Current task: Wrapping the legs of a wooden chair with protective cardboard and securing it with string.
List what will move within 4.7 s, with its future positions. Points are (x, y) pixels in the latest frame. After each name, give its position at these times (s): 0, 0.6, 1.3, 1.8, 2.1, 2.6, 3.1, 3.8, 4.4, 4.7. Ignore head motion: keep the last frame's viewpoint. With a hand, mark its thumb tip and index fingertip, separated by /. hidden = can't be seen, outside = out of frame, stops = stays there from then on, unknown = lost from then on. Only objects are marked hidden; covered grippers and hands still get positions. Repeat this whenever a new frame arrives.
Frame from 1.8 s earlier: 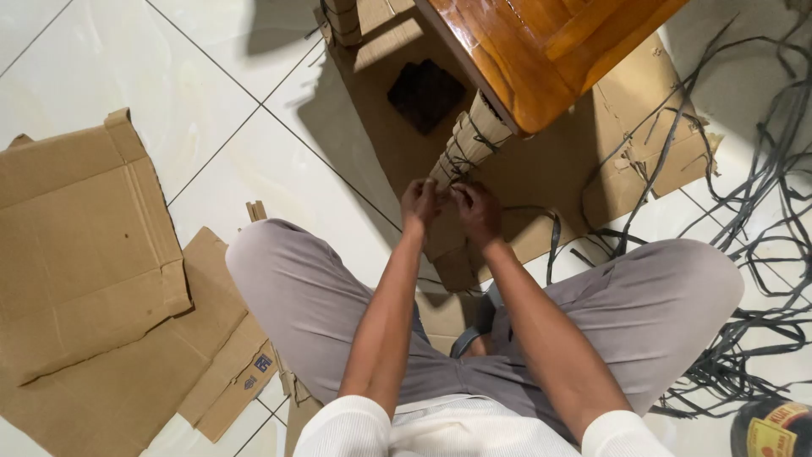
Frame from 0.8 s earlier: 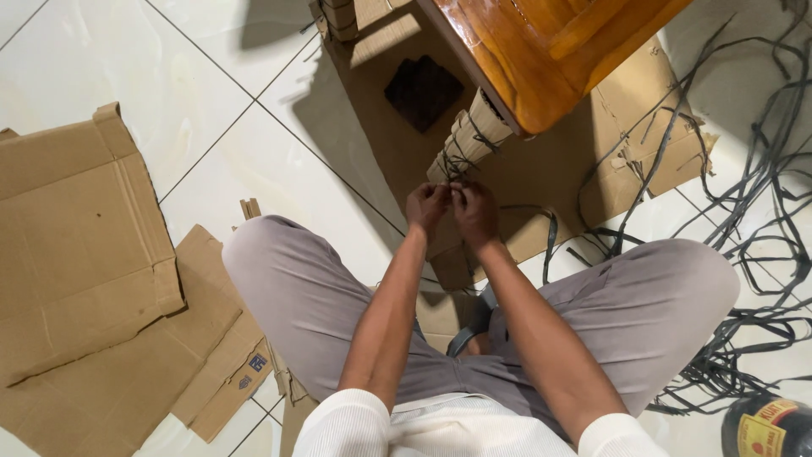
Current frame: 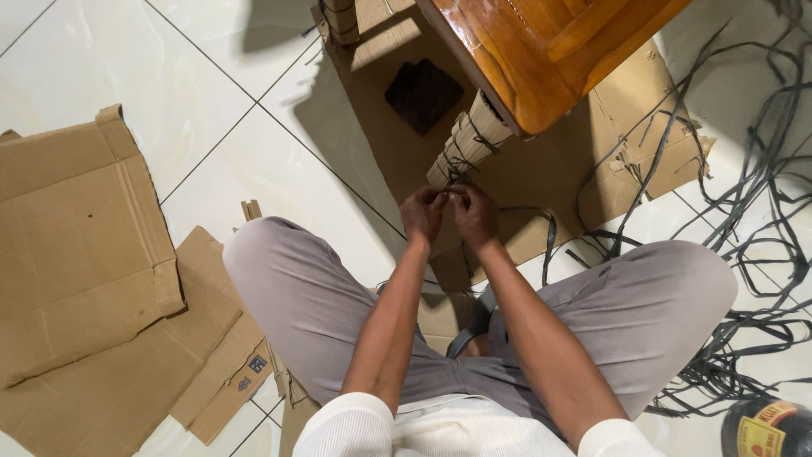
thin black string piece: (447, 190) (449, 190) (459, 205) (490, 250) (508, 278) (507, 308) (494, 299) (524, 256) (492, 243) (456, 228)
left hand: (445, 193)/(441, 190) (439, 190)/(436, 189) (452, 203)/(447, 199) (488, 249)/(481, 244) (520, 265)/(516, 263) (533, 291)/(528, 286) (513, 277)/(509, 276) (503, 227)/(503, 235) (426, 224)/(420, 221) (409, 211)/(406, 204)
right hand: (452, 194)/(453, 189) (467, 187)/(467, 189) (489, 195)/(483, 195) (526, 231)/(513, 232) (548, 268)/(537, 265) (608, 324)/(624, 319) (601, 309)/(624, 304) (543, 270)/(542, 269) (557, 240)/(554, 241) (502, 223)/(499, 220)

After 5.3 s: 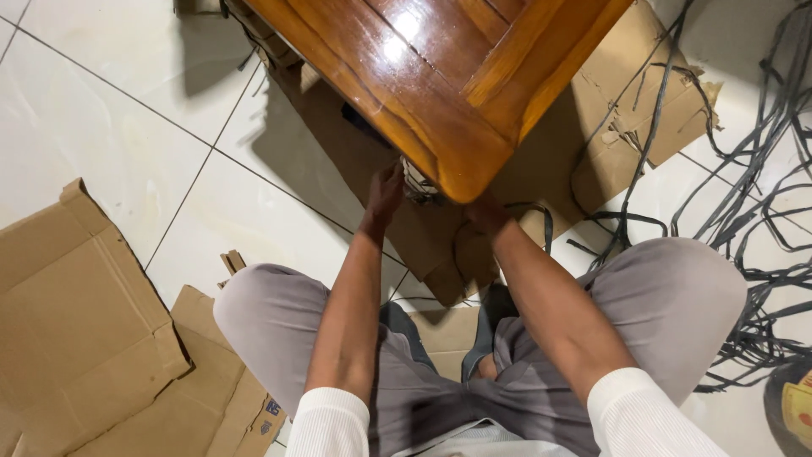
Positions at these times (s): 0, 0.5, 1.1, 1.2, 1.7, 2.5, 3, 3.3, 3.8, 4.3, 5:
thin black string piece: (431, 199) (429, 192) (422, 205) (423, 204) (422, 201) (417, 193) (415, 196) (414, 192) (416, 187) (410, 191) (412, 184)
left hand: (402, 162)/(410, 174) (401, 194)/(393, 195) (421, 203)/(419, 200) (422, 203)/(421, 203) (419, 205)/(418, 205) (418, 201)/(412, 196) (415, 202)/(410, 202) (398, 184)/(412, 185) (415, 194)/(417, 187) (405, 197)/(404, 198) (386, 185)/(384, 187)
right hand: (453, 186)/(450, 171) (458, 194)/(454, 194) (432, 209)/(435, 209) (431, 212)/(433, 211) (429, 214)/(430, 205) (423, 198)/(421, 189) (423, 202)/(416, 194) (420, 198)/(420, 191) (422, 192)/(424, 185) (422, 196)/(421, 187) (442, 187)/(441, 181)

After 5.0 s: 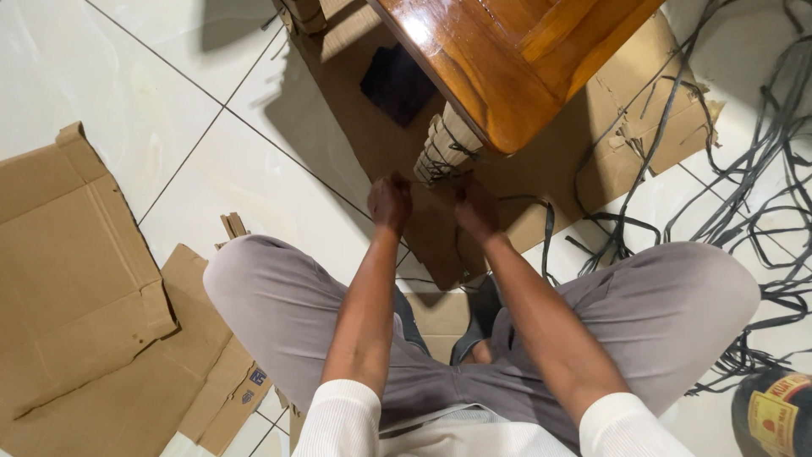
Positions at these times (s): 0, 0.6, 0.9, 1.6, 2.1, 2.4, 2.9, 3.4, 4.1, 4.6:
left hand: (405, 182)/(403, 184) (437, 197)/(440, 194) (436, 198)/(435, 197) (423, 191)/(420, 203) (430, 189)/(424, 204) (406, 180)/(416, 191) (426, 187)/(429, 187) (426, 189)/(429, 189) (424, 194)/(421, 190) (420, 185)/(417, 182)
right hand: (460, 191)/(459, 184) (444, 213)/(438, 205) (445, 211)/(436, 203) (437, 190)/(437, 185) (437, 195)/(432, 187) (438, 191)/(435, 184) (436, 188)/(438, 184) (436, 192)/(434, 186) (438, 194)/(436, 186) (448, 187)/(451, 190)

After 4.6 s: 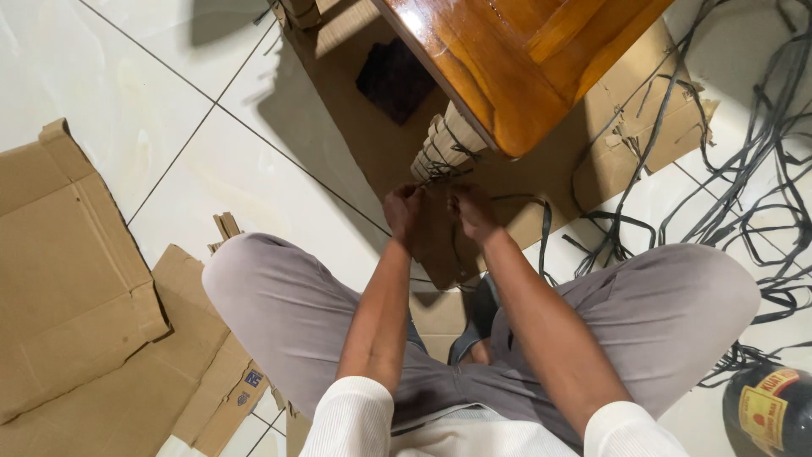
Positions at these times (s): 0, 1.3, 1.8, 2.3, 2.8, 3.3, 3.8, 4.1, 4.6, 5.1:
glossy wooden chair: (518, 57) (518, 57) (543, 44) (540, 48) outside outside outside outside outside (487, 13)
left hand: (420, 188)/(417, 184) (400, 144)/(395, 132) (557, 121)/(443, 45) (568, 128)/(479, 58) (348, 66)/(279, 33) (308, 72)/(279, 38) (300, 92)/(280, 57) (293, 90)/(277, 53) (261, 66)/(255, 21) (237, 56)/(252, 58)
right hand: (447, 189)/(451, 193) (539, 155)/(521, 142) (583, 123)/(579, 116) (544, 135)/(536, 129) (640, 57)/(628, 50) outside outside outside outside (698, 24)/(682, 10)

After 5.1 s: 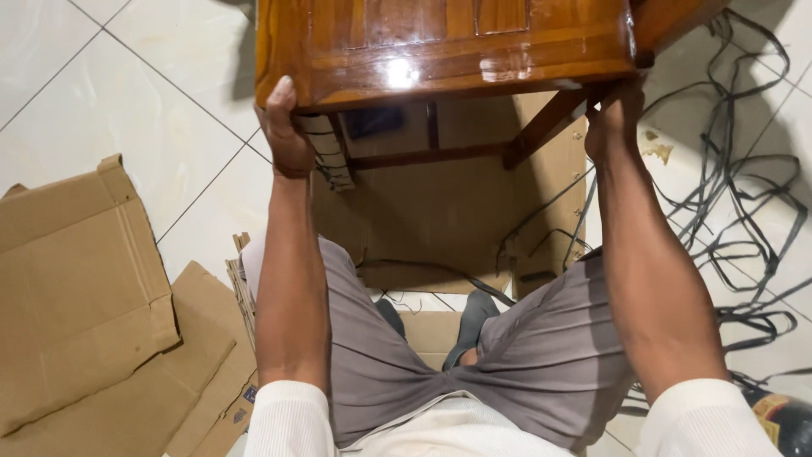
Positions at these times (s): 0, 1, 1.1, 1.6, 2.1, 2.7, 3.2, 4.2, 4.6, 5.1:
glossy wooden chair: (450, 44) (460, 56) (456, 50) (468, 36) (454, 36) stops
folded cardboard strip: hidden hidden hidden hidden hidden hidden hidden (244, 313) (227, 315) (204, 306)
long black raffia strand: (457, 273) (457, 273) (457, 273) (457, 273) (490, 258) (586, 237) (505, 192) stops
left hand: (280, 89)/(290, 92) (241, 72)/(253, 45) (236, 51)/(253, 21) (308, 68)/(302, 46) (491, 217)/(476, 216) (490, 266)/(474, 257) (460, 267)/(447, 265) (271, 324)/(272, 323) (253, 331)/(236, 332) (230, 325)/(225, 332)
right hand: (627, 69)/(615, 60) (637, 118)/(611, 101) (627, 114)/(611, 101) (622, 95)/(596, 95) (482, 283)/(486, 274) (575, 266)/(581, 264) (476, 259)/(484, 239) (363, 299)/(368, 285) (361, 294)/(365, 284) (354, 297)/(359, 286)

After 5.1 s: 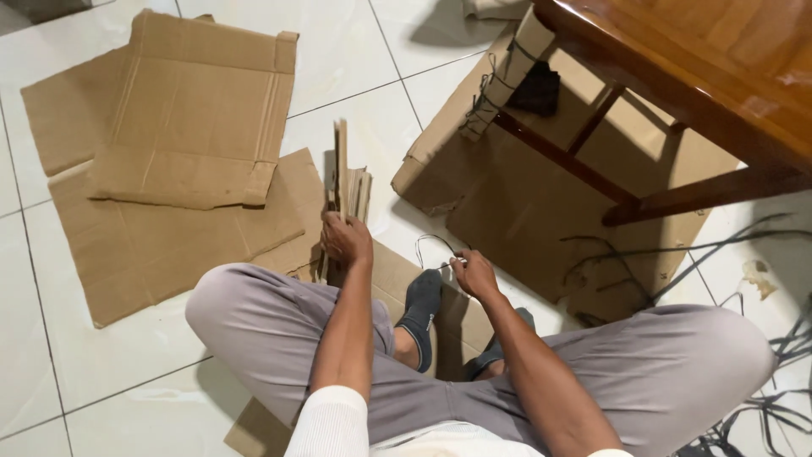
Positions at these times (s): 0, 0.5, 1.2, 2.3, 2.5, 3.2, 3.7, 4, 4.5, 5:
folded cardboard strip: (341, 188) (511, 184) (686, 216) (604, 194) (606, 183) (602, 181) (604, 181) (611, 162) stops
left hand: (348, 216)/(341, 218) (499, 223)/(497, 216) (668, 220)/(710, 192) (559, 163)/(566, 161) (564, 158)/(570, 149) (563, 169)/(564, 154) (569, 180)/(587, 142) (603, 258)/(610, 241) (596, 296)/(600, 294) (595, 297)/(601, 296)
right hand: (452, 260)/(457, 255) (527, 211)/(504, 211) (702, 249)/(726, 223) (633, 234)/(639, 223) (633, 225)/(647, 215) (630, 216)/(645, 203) (628, 238)/(655, 215) (638, 309)/(656, 301) (683, 419)/(687, 420) (674, 385)/(695, 377)

